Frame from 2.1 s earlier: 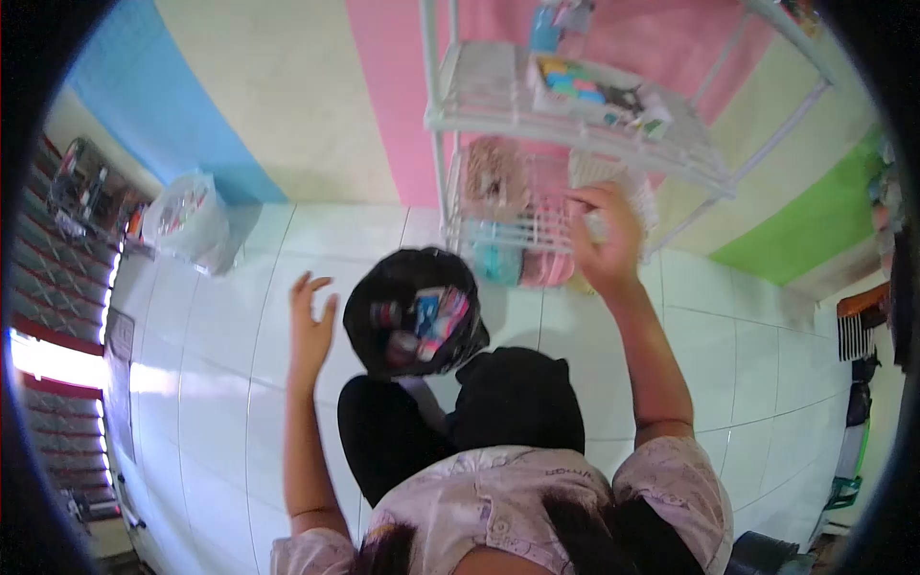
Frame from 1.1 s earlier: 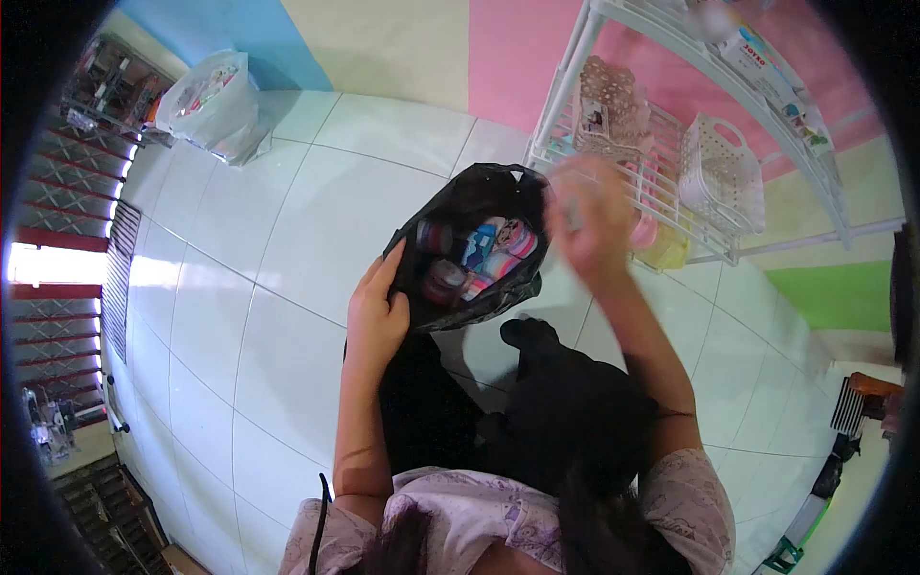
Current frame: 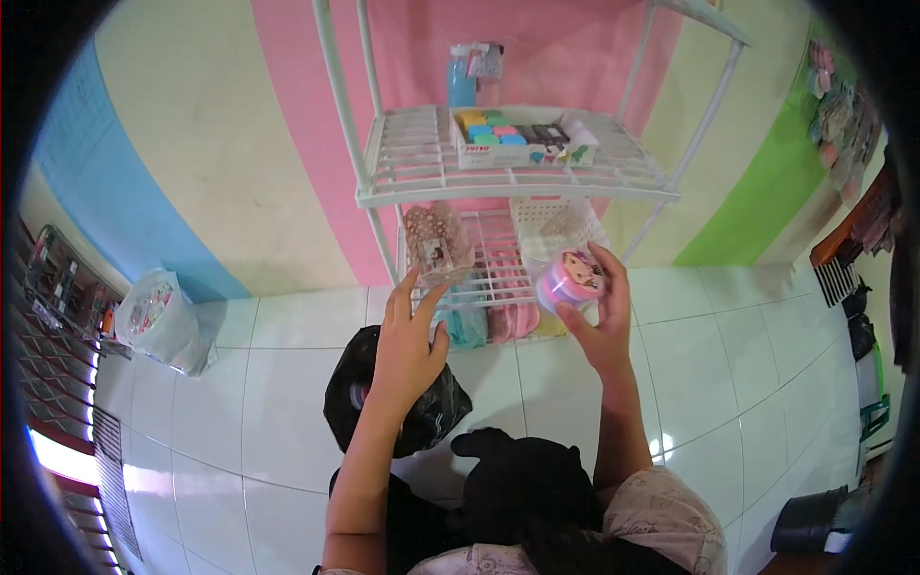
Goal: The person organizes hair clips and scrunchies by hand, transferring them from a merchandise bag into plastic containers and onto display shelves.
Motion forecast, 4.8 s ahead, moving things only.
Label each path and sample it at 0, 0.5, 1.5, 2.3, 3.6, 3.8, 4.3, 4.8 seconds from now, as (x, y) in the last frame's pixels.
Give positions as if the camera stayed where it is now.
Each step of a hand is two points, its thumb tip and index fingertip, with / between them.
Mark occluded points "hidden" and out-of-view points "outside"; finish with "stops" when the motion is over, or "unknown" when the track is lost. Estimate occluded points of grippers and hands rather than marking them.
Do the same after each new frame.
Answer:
black plastic bag: (402, 395) (402, 395) (374, 399) (397, 392) (361, 411) (367, 403) (389, 445) (393, 435)
round tub of hair ties: (571, 280) (396, 95) hidden (400, 109) stops
round tub of hair ties: hidden hidden hidden (389, 138) (406, 139) stops
blue hair claw clip: hidden hidden hidden hidden (362, 361) (383, 333) hidden outside
right hand: (557, 304)/(595, 243) (395, 117)/(410, 87) (381, 400)/(378, 392) (368, 186)/(395, 106) (356, 365)/(356, 366) (376, 351)/(374, 333) unknown

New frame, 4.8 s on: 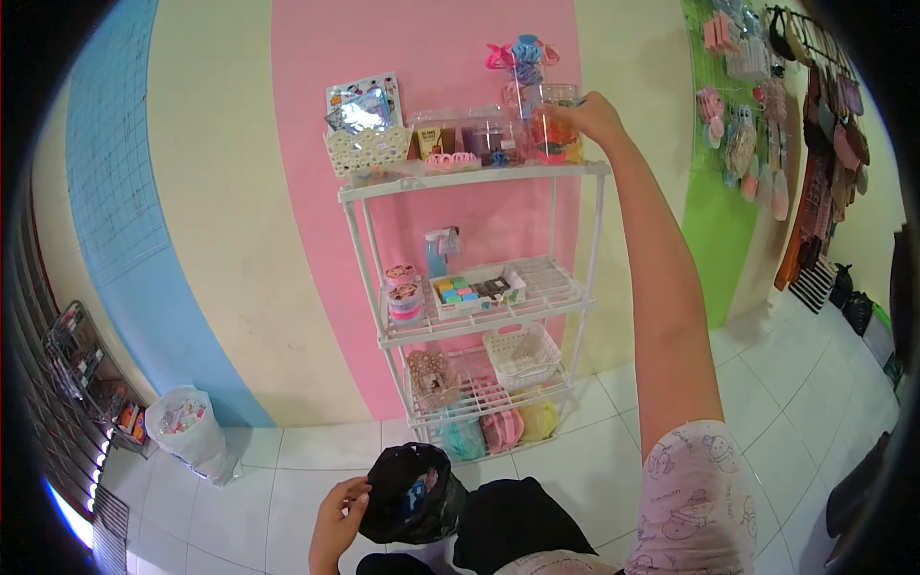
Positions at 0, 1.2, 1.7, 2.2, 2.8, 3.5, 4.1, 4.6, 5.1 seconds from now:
black plastic bag: (411, 493) (389, 528) stops
blue hair claw clip: (578, 102) (429, 361) (423, 385) (419, 400) hidden hidden hidden hidden hidden
clear jar of colorful clips: (555, 126) (393, 426) (437, 455) (424, 447) (397, 430) (396, 442) (378, 429) (401, 389) (537, 114)
clear round jar lid: (555, 92) (395, 379) (350, 392) (368, 361) (384, 383) (397, 391) (378, 387) (393, 334) (527, 66)
left hand: (366, 499)/(365, 480) (425, 474)/(352, 394) (434, 533)/(403, 428) (427, 519)/(384, 421) (418, 460)/(349, 407) (422, 483)/(350, 419) (406, 464)/(326, 403) (434, 436)/(339, 365) (374, 464)/(350, 434)
right hand: (539, 113)/(571, 118) (410, 436)/(431, 362) (424, 391)/(302, 292) (397, 421)/(325, 310) (364, 400)/(370, 356) (388, 448)/(386, 377) (393, 432)/(342, 365) (391, 383)/(371, 300) (529, 60)/(577, 40)

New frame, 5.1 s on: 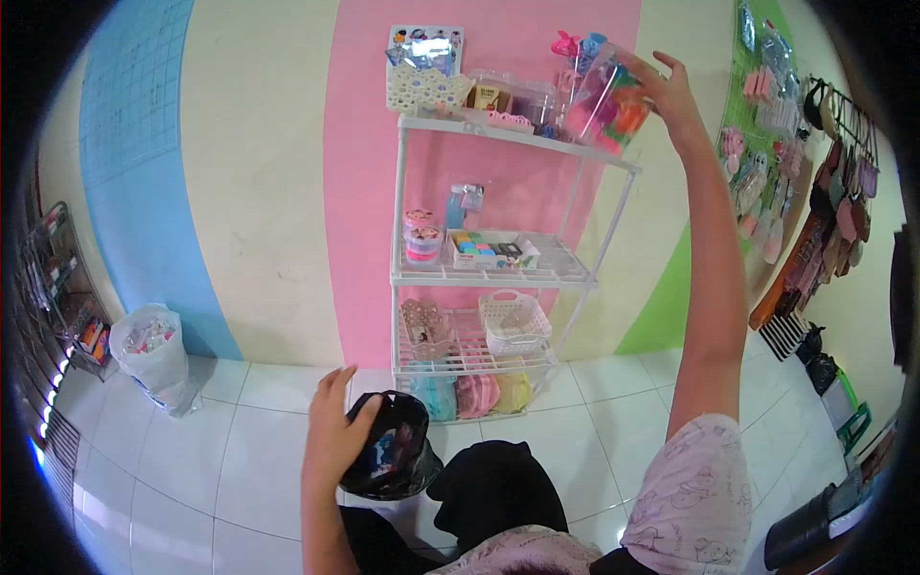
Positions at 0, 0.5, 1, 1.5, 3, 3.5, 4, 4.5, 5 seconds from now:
clear jar of colorful clips: (607, 103) (601, 119) (574, 134) hidden (580, 133) stops
clear round jar lid: (627, 63) (617, 86) hidden hidden (585, 103) stops
round tub of hair ties: hidden hidden hidden hidden hidden hidden (374, 355) (415, 295) (495, 387)
round tub of hair ties: hidden hidden hidden hidden hidden hidden (374, 384) (374, 380) (427, 371)
left hand: (375, 402)/(351, 367) (340, 455)/(324, 435) (347, 476)/(341, 448) (352, 498)/(350, 451) (408, 472)/(404, 449) (410, 463)/(404, 445) (399, 378)/(331, 337) (392, 381)/(352, 338) (394, 346)/(396, 328)
right hand: (622, 58)/(653, 55) (593, 84)/(626, 79) (600, 115)/(628, 106) (401, 441)/(396, 438) (420, 199)/(423, 179) (412, 209)/(417, 185) (393, 377)/(373, 333) (416, 308)/(403, 263) (422, 306)/(420, 295)

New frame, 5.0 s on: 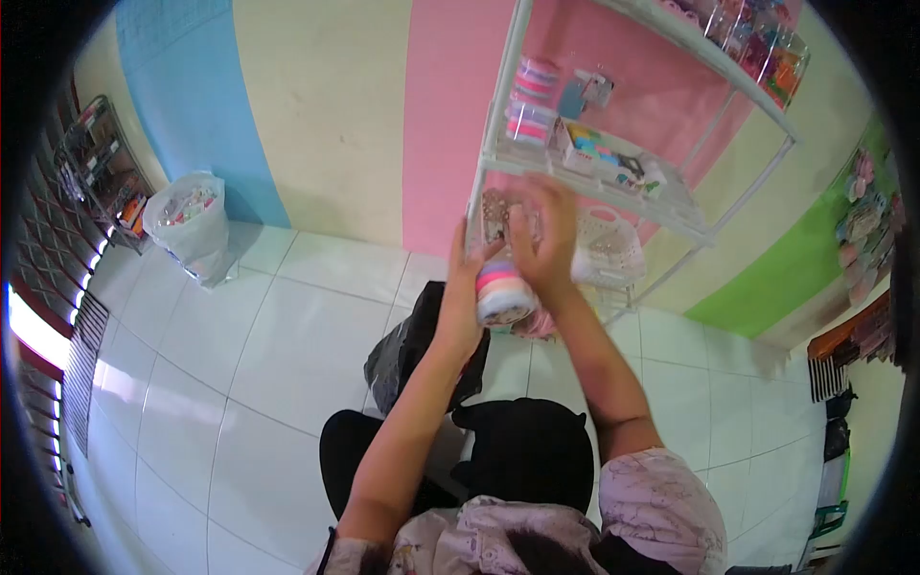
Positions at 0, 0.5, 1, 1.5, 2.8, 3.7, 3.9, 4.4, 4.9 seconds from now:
round tub of hair ties: (569, 321) (585, 368) (578, 364) (593, 108) (522, 102) stops
round tub of hair ties: (503, 292) (372, 380) (363, 376) (405, 345) (501, 186) (471, 174) (477, 155) (576, 55) (534, 56)
left hand: (470, 251)/(476, 226) (355, 347)/(382, 334) (352, 350)/(376, 331) (380, 327)/(406, 317) (524, 194)/(488, 109) (481, 161)/(486, 137) (427, 105)/(472, 120) (378, 210)/(398, 225) (402, 384)/(405, 363)
right hand: (520, 208)/(522, 192) (549, 403)/(583, 391) (583, 357)/(585, 359) (572, 123)/(598, 83) (524, 121)/(545, 77) (531, 110)/(572, 74) (514, 168)/(548, 96) (568, 64)/(602, 21) (536, 65)/(560, 27)

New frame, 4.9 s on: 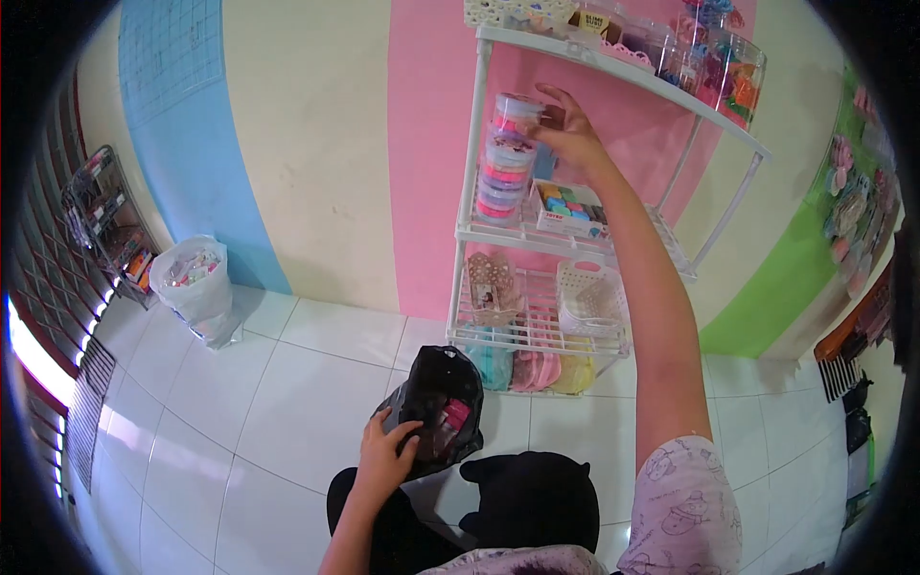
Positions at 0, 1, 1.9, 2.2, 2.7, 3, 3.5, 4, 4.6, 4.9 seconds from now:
black plastic bag: (434, 411) (451, 434) (435, 428) (427, 423) stops
dark blue accessory card: hidden hidden hidden (526, 345) (673, 197) (655, 212) (665, 205) (647, 231) (640, 233) (640, 233)
light blue accessory card: hidden hidden hidden (515, 370) (655, 223) (643, 228) (644, 238) stops
left hand: (414, 442)/(417, 422) (396, 462)/(398, 412) (390, 454)/(391, 404) (377, 452)/(376, 406) stops
right hand: (519, 130)/(538, 88) (503, 461)/(486, 440) (422, 437)/(417, 423) (527, 369)/(536, 337) (662, 205)/(678, 195) (640, 211)/(649, 210) (654, 209)/(664, 200) (641, 228)/(650, 225) (633, 214)/(640, 218) (618, 219)/(623, 217)

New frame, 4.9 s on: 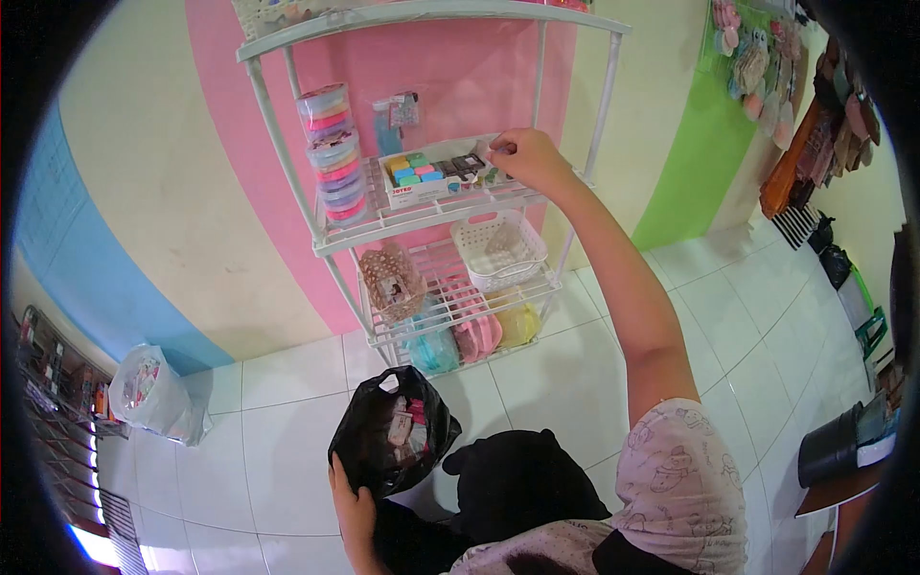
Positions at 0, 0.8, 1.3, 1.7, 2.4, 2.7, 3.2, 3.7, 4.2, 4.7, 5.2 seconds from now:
dark blue accessory card: (508, 161) (508, 161) (510, 154) (523, 141) (525, 151) (521, 152) (514, 176) stops
right hand: (488, 155)/(495, 151) (492, 150)/(489, 137) (530, 150)/(542, 147) (548, 129)/(546, 120) (521, 159)/(540, 152) (518, 161)/(536, 152) (421, 341)/(415, 332) (434, 462)/(431, 448) (417, 463)/(393, 437) (390, 473)/(383, 459) (415, 477)/(410, 468)

